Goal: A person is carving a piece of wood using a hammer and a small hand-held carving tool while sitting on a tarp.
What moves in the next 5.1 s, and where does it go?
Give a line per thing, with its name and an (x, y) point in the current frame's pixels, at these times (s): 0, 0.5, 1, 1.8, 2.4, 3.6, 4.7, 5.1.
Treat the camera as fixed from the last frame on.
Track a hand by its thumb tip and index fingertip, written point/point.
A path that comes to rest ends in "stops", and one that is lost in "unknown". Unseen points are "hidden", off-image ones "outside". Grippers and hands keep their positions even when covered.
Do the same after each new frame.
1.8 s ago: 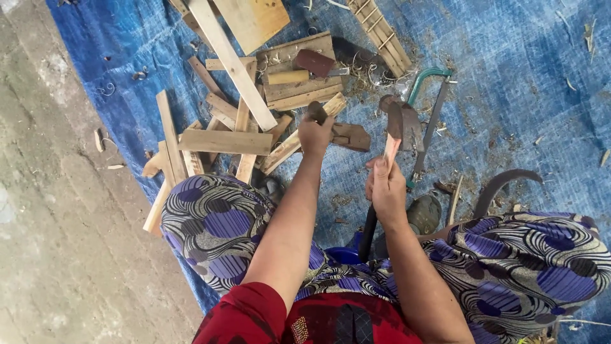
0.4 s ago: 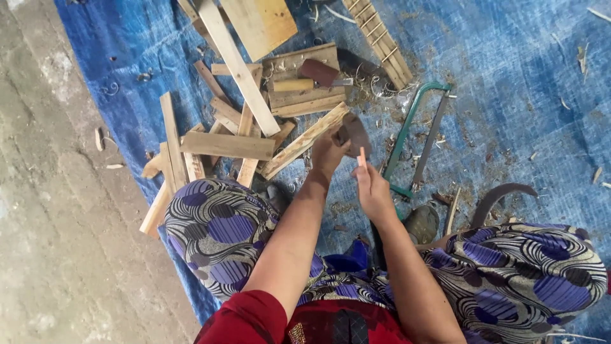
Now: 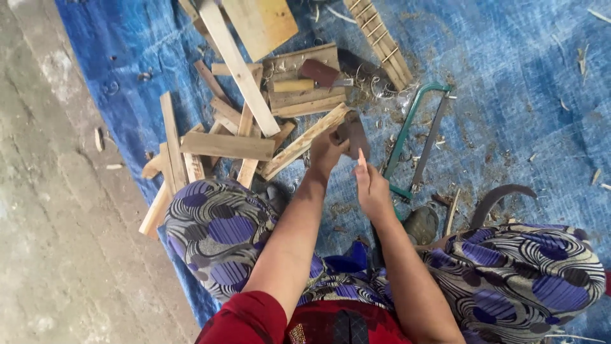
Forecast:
claw hammer with black grip: (363, 162) (365, 162) (379, 173) (388, 158) (389, 158) (401, 160) stops
dark-handled chisel: (338, 137) (336, 131) (341, 131) (303, 144) (327, 126) (309, 134) (322, 127) (327, 128)
left hand: (353, 138)/(342, 128) (348, 137)/(341, 135) (352, 134)/(340, 127) (304, 135)/(296, 141) (338, 131)/(327, 132) (313, 129)/(305, 133) (335, 126)/(314, 119) (339, 126)/(322, 123)
right hand: (366, 165)/(355, 171) (362, 170)/(358, 166) (367, 172)/(353, 175) (392, 163)/(369, 169) (392, 163)/(370, 168) (408, 162)/(379, 163) (407, 162)/(380, 165) (402, 162)/(376, 165)

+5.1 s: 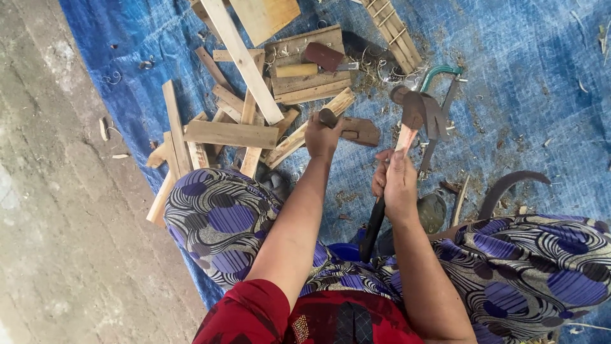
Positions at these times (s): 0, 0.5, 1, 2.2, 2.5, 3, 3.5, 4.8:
claw hammer with black grip: (402, 149) (400, 149) (400, 149) (373, 165) (374, 165) (392, 148) (393, 148) (379, 163)
dark-handled chisel: (328, 119) (328, 120) (328, 119) (343, 119) stops
left hand: (341, 118)/(324, 115) (341, 118)/(328, 120) (342, 118)/(328, 118) (354, 122)/(344, 114) (350, 123)/(343, 121) (346, 125)/(341, 123) (346, 127)/(340, 120) (346, 127)/(337, 118)
right hand: (404, 153)/(378, 157) (402, 152)/(378, 157) (401, 152)/(377, 157) (365, 167)/(361, 162) (359, 175)/(353, 165) (395, 152)/(371, 160) (396, 153)/(371, 158) (368, 168)/(357, 157)

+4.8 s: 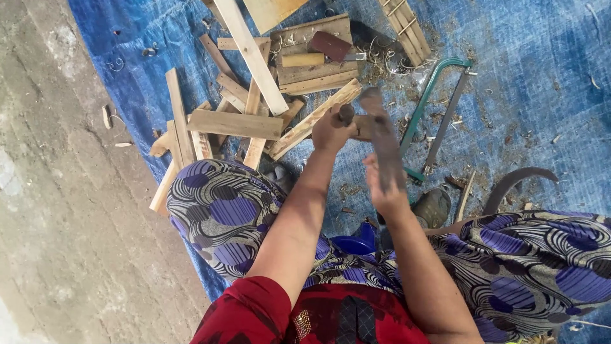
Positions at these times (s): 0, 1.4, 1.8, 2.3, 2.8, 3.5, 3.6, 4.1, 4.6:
claw hammer with black grip: (386, 161) (363, 152) (365, 144) (359, 146) (364, 150) (391, 151) stops
dark-handled chisel: (345, 116) (341, 122) hidden hidden hidden (328, 114) (326, 112) (332, 114) (333, 114)
left hand: (351, 123)/(342, 113) (356, 124)/(345, 115) (321, 108)/(325, 105) (488, 298)/(543, 312) (304, 94)/(320, 62) (340, 121)/(330, 109) (338, 119)/(328, 109) (341, 121)/(334, 109) (340, 122)/(335, 110)
right hand: (374, 166)/(363, 154) (364, 153)/(364, 141) (363, 146)/(354, 158) (365, 150)/(351, 159) (366, 155)/(354, 158) (394, 153)/(368, 160) stops

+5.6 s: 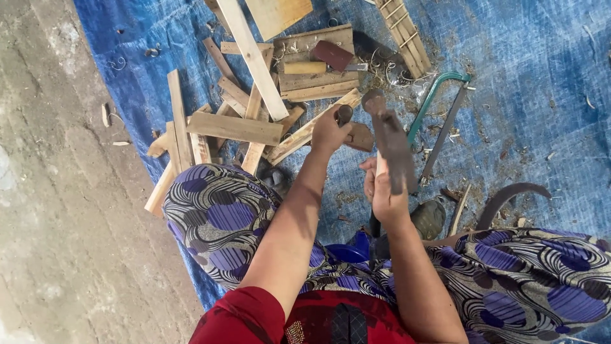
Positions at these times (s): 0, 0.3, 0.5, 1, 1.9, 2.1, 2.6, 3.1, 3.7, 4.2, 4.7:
claw hammer with black grip: (385, 162) (370, 152) (385, 162) (366, 157) (361, 158) (374, 156) (388, 154) (387, 154) (386, 153) (387, 156) (367, 155)
dark-handled chisel: (343, 116) (339, 117) (342, 117) (342, 122) (340, 122) (331, 117) (310, 117) (314, 118) (314, 120) (329, 119) (340, 123)
left hand: (348, 126)/(346, 110) (346, 129)/(345, 114) (346, 127)/(345, 110) (352, 130)/(347, 115) (351, 132)/(346, 114) (343, 125)/(335, 115) (321, 119)/(309, 119) (330, 118)/(312, 115) (331, 119)/(306, 114) (339, 124)/(328, 115) (350, 130)/(337, 118)
right hand: (382, 165)/(358, 161) (372, 158)/(354, 167) (378, 165)/(357, 160) (367, 165)/(362, 155) (361, 161)/(348, 169) (377, 159)/(357, 165) (393, 158)/(367, 160) (391, 158)/(365, 161) (389, 157)/(366, 161) (390, 161)/(366, 163) (367, 163)/(353, 168)

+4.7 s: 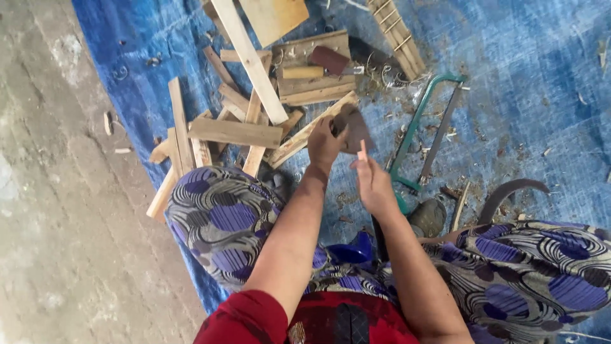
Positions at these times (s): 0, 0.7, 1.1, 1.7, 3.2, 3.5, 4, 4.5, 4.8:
claw hammer with black grip: (364, 156) (369, 162) (384, 164) (356, 165) (433, 167) (444, 173) (440, 175) stops
dark-handled chisel: (337, 126) (341, 124) (343, 132) (341, 135) (300, 139) (311, 159) (318, 162) (320, 157) (325, 167)
flat dark brown carved wood piece: (350, 137) (350, 137) (350, 137) (350, 137) (350, 137) (350, 137) (357, 120) (353, 119) (348, 127)
left hand: (347, 132)/(334, 121) (350, 130)/(337, 123) (351, 137)/(342, 122) (353, 141)/(348, 131) (297, 129)/(297, 135) (311, 148)/(306, 154) (321, 159)/(312, 164) (320, 160)/(314, 161) (321, 156)/(316, 155)
right hand: (364, 163)/(351, 169) (361, 169)/(354, 164) (381, 169)/(361, 166) (360, 164)/(350, 173) (432, 160)/(426, 170) (437, 172)/(449, 175) (352, 147)/(351, 140) (346, 139)/(344, 131) (356, 148)/(361, 123)

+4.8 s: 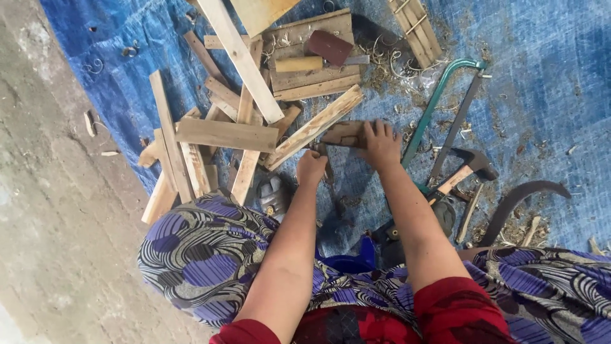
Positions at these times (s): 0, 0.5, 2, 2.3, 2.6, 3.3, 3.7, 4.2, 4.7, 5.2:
claw hammer with black grip: (453, 182) (453, 182) (453, 182) (453, 182) (453, 182) (453, 182) (455, 175) (445, 175) (439, 173) (448, 154)
dark-handled chisel: (326, 170) (327, 169) (345, 160) (341, 156) (336, 152) (326, 142) (358, 121) (360, 128) (356, 134) (356, 132)
flat dark brown carved wood piece: (350, 135) (360, 140) (371, 146) (359, 136) (370, 147) (358, 167) stops
left hand: (322, 158)/(316, 156) (326, 154)/(321, 154) (354, 124)/(357, 134) (353, 134)/(345, 122) (353, 140)/(345, 135) (339, 152)/(316, 142) (369, 132)/(352, 114) (373, 132)/(355, 119) (370, 135)/(350, 127) (371, 139)/(357, 125)
right hand: (360, 150)/(365, 122) (370, 157)/(384, 139) (372, 151)/(376, 145) (386, 157)/(385, 142) (372, 153)/(374, 152) (407, 176)/(420, 170) (429, 176)/(446, 172) (426, 183)/(450, 175) (427, 181)/(453, 181) (437, 153)/(448, 151)

